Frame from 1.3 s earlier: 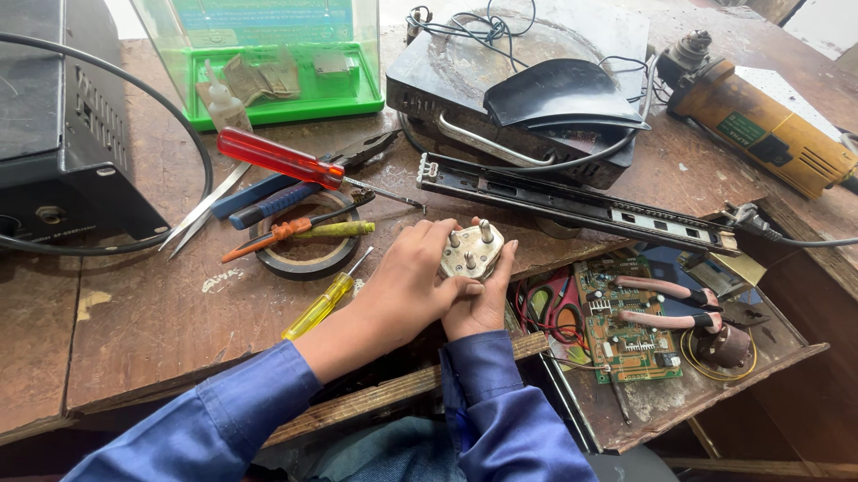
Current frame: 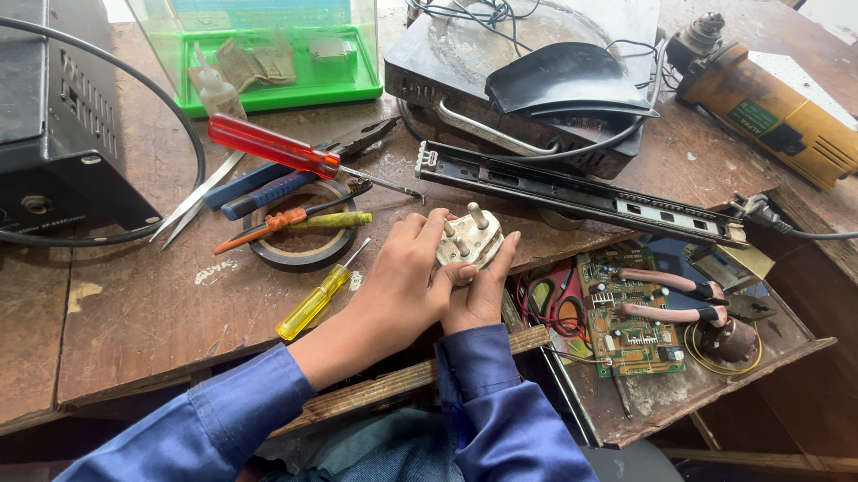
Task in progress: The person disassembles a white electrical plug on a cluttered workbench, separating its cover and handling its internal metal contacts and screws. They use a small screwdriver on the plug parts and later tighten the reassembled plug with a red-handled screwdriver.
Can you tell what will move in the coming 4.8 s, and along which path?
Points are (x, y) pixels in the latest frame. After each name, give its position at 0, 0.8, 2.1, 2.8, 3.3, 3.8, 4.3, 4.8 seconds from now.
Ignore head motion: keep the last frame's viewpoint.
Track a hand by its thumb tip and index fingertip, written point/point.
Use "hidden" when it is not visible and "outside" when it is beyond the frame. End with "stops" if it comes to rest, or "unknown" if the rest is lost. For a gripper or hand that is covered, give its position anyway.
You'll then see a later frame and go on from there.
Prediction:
white three-pin electrical plug: (469, 240) (474, 242) (471, 251) (494, 243) (492, 238) (471, 252) stops
red-handled screwdriver: (303, 157) (303, 157) (303, 157) (379, 158) (389, 158) stops
left hand: (466, 270)/(443, 212) (465, 274)/(448, 213) (416, 198)/(417, 201) (495, 242)/(478, 239) (525, 255)/(491, 246) (448, 245)/(449, 218) (461, 284)/(457, 223) (428, 228)/(420, 179)
right hand: (517, 239)/(471, 219) (517, 235)/(467, 218) (536, 243)/(478, 221) (529, 248)/(467, 216) (529, 247)/(464, 217) (529, 251)/(463, 221) (529, 234)/(462, 220) (526, 237)/(477, 223)

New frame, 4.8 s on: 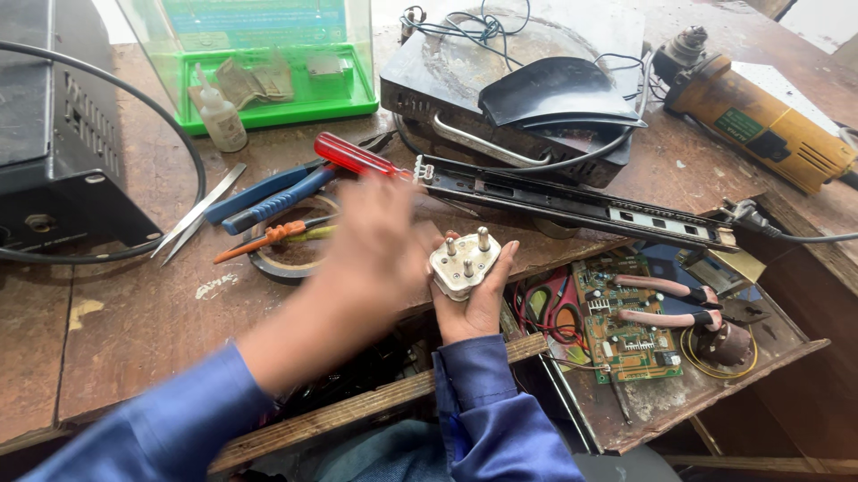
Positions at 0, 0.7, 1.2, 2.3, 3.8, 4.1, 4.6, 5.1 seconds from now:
red-handled screwdriver: (382, 167) (387, 173) (308, 115) (389, 157) (376, 171) (374, 173) (434, 146) (457, 140)
left hand: (425, 239)/(416, 192) (345, 164)/(355, 137) (237, 57)/(260, 35) (346, 79)/(342, 64) (323, 74)/(300, 81) (317, 82)/(293, 82) (424, 76)/(414, 8) (459, 31)/outside

